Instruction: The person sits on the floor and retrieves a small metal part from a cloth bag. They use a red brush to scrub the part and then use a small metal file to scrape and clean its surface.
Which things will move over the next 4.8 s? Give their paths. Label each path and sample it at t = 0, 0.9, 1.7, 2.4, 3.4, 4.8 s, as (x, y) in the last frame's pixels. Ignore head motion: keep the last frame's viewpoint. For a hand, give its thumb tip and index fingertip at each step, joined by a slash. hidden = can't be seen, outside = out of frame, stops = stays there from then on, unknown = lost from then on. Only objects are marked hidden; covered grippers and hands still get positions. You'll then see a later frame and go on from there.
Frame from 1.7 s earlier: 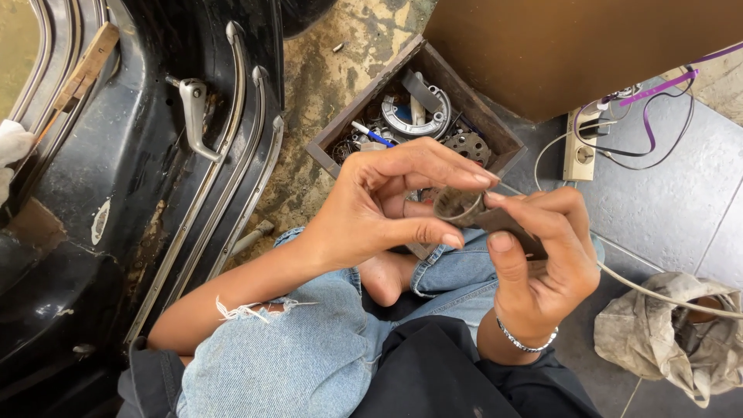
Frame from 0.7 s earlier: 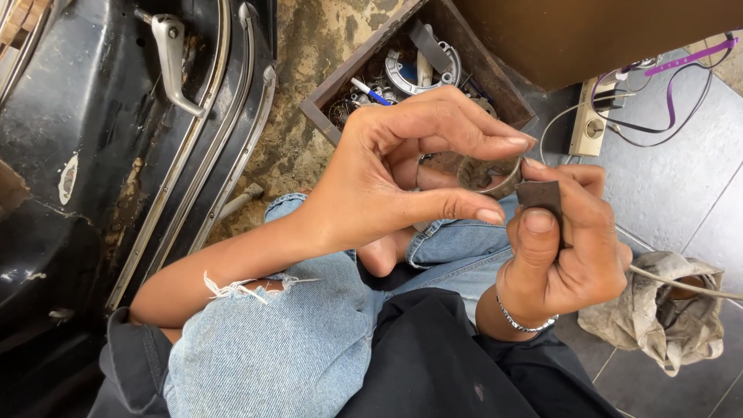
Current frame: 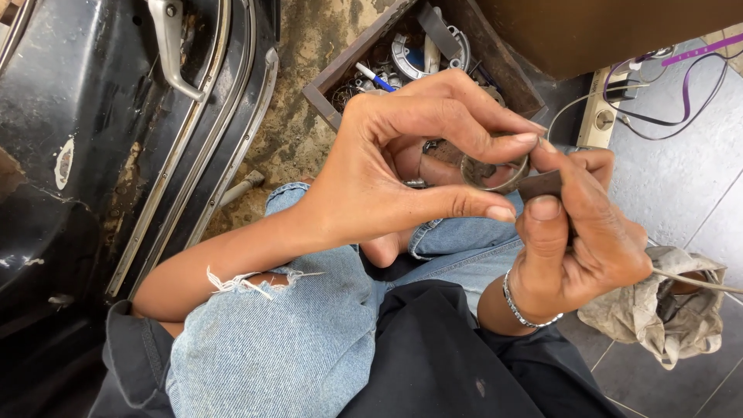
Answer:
small round metal cap: (495, 172) (485, 183) (480, 177) (484, 152) (472, 159) (468, 151)
flat dark metal file: (540, 187) (538, 196) (531, 188) (524, 170) (519, 172) (508, 170)
left hand: (502, 216)/(510, 166) (489, 224)/(490, 177) (489, 219)/(484, 182) (493, 206)/(496, 180) (479, 208)/(488, 187) (476, 198)/(484, 178)
right hand: (537, 202)/(551, 155) (534, 210)/(532, 176) (527, 199)/(527, 164) (526, 183)/(533, 135) (516, 186)/(512, 148) (507, 176)/(501, 144)

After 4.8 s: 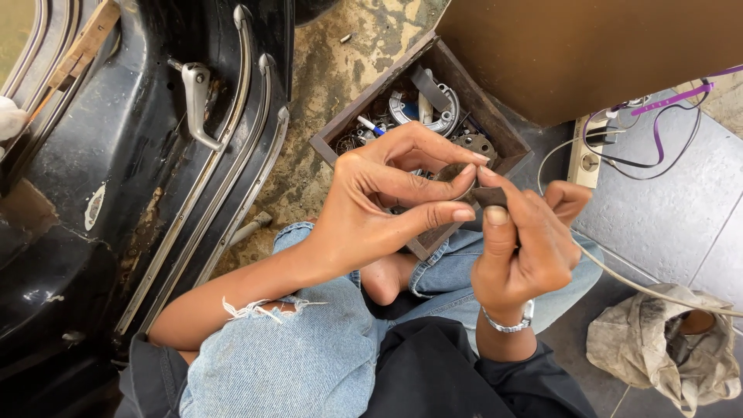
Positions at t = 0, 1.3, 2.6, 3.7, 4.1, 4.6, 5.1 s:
small round metal cap: (455, 178) (456, 191) (454, 212) (451, 206) (448, 203) (445, 201) (443, 198)
flat dark metal file: (490, 197) (493, 198) (493, 204) (491, 197) (484, 192) (480, 187) (477, 186)
left hand: (462, 218)/(469, 200) (457, 222)/(467, 199) (458, 236)/(474, 202) (458, 233)/(467, 197) (453, 225)/(461, 193) (454, 226)/(457, 190) (444, 219)/(455, 188)
right hand: (490, 202)/(484, 175) (494, 208)/(487, 176) (501, 205)/(502, 190) (498, 192)/(492, 182) (489, 191)/(480, 173) (477, 191)/(471, 169) (470, 187)/(471, 165)

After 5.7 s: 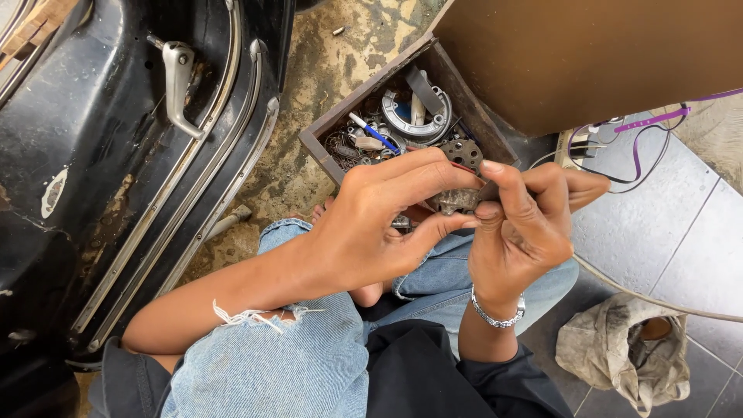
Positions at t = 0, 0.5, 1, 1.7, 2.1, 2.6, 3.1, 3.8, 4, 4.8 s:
small round metal cap: (459, 200) (461, 201) (461, 198) (464, 196) (467, 200) (472, 226) (463, 220) (464, 222) (466, 221) (469, 216)
flat dark metal file: (489, 190) (493, 193) (492, 193) (494, 191) (496, 197) (533, 229) (499, 219) (501, 221) (500, 223) (502, 216)
left hand: (459, 224)/(472, 188) (457, 222)/(477, 189) (459, 219)/(474, 188) (461, 218)/(475, 185) (463, 220)/(481, 188) (474, 255)/(498, 225) (467, 240)/(485, 211) (469, 244)/(489, 214) (470, 241)/(489, 212) (471, 235)/(492, 206)
right hand: (471, 194)/(477, 168) (484, 188)/(487, 162) (483, 185)/(486, 162) (486, 181)/(486, 158) (485, 195)/(491, 165) (519, 228)/(541, 204) (506, 219)/(512, 222) (512, 225)/(521, 224) (510, 227)/(520, 228) (512, 220)/(518, 218)

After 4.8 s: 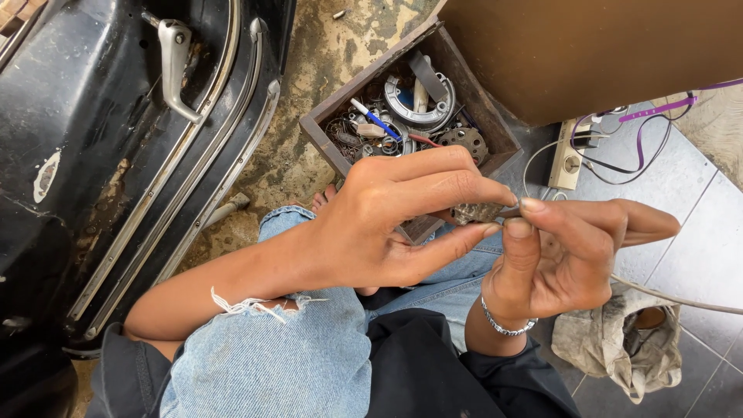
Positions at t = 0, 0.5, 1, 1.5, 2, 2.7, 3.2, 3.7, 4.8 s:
flat dark metal file: (511, 211) (513, 209) (511, 216) (514, 213) (520, 217) (508, 217) (518, 215) (508, 219) (500, 225)
left hand: (478, 233)/(502, 203) (481, 230)/(507, 203) (480, 233)/(503, 204) (483, 236)/(507, 206) (486, 245)/(507, 214) (487, 247)/(500, 218) (487, 244)/(508, 214) (483, 249)/(499, 218) (479, 251)/(483, 228)
right hand: (522, 215)/(528, 213) (523, 210)/(529, 211) (526, 218)/(526, 213) (527, 217)/(528, 211) (540, 222)/(537, 217) (518, 215)/(519, 206) (533, 224)/(535, 210) (520, 222)/(521, 215) (498, 219)/(492, 208)

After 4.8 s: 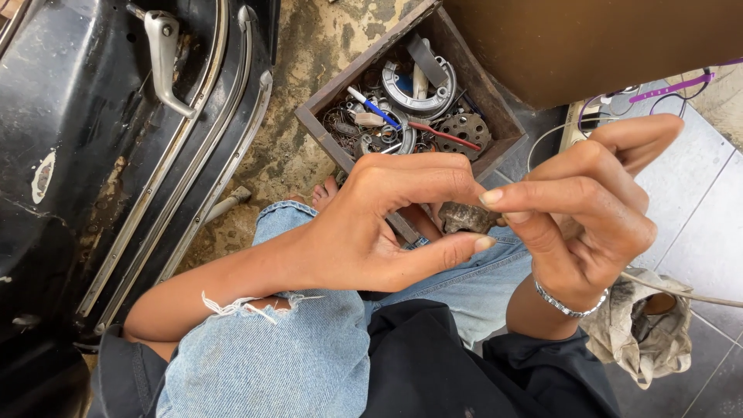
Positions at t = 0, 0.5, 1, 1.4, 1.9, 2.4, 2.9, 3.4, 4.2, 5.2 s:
small round metal cap: (468, 218) (461, 213) (458, 216) (486, 239) (493, 253) (481, 226) (470, 215) (471, 201) (468, 199) (466, 197)
flat dark metal file: (502, 218) (527, 201) (555, 183) (575, 170) (531, 184) (526, 225) (517, 213) (514, 206) (510, 196) (509, 193)
left hand: (478, 246)/(483, 222) (472, 242)/(471, 217) (474, 245)/(468, 230) (488, 271)/(518, 245) (496, 284)/(524, 255) (486, 258)/(509, 220) (485, 253)/(500, 207) (482, 233)/(494, 195) (483, 233)/(497, 195) (479, 227)/(495, 191)
right hand: (499, 212)/(493, 201) (481, 206)/(475, 200) (467, 212)/(460, 209) (577, 168)/(581, 153) (530, 190)/(535, 162) (537, 228)/(550, 228) (537, 215)/(533, 216) (506, 212)/(506, 208) (526, 200)/(522, 189) (524, 198)/(518, 188)

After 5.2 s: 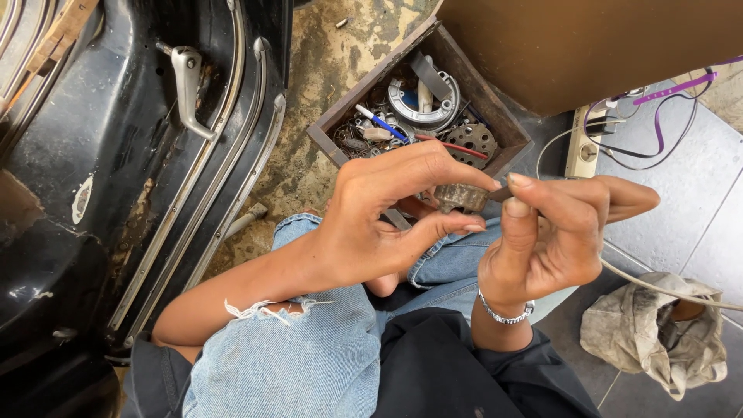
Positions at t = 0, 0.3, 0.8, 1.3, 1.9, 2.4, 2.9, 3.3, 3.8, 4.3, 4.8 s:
small round metal cap: (460, 197) (459, 197) (460, 199) (460, 203) (466, 203) (465, 202) (469, 164) (484, 194) (482, 218) (472, 209) (468, 198)
flat dark metal file: (502, 194) (497, 193) (499, 196) hidden hidden hidden (532, 181) (547, 198) (532, 227) (522, 216) (516, 197)
left hand: (473, 227)/(486, 191) (470, 222)/(482, 187) (468, 228)/(484, 193) (472, 234)/(482, 198) (480, 233)/(486, 198) (480, 235)/(487, 197) (468, 201)/(493, 139) (477, 238)/(506, 178) (479, 257)/(503, 219) (476, 247)/(494, 207) (476, 234)/(490, 195)
right hand: (516, 198)/(510, 189) (512, 196)/(505, 184) (513, 197)/(510, 187) (506, 200)/(497, 194) (505, 204)/(497, 198) (510, 197)/(503, 195) (540, 189)/(540, 169) (558, 202)/(579, 178) (548, 231)/(552, 227) (543, 226)/(532, 214) (528, 197)/(521, 180)

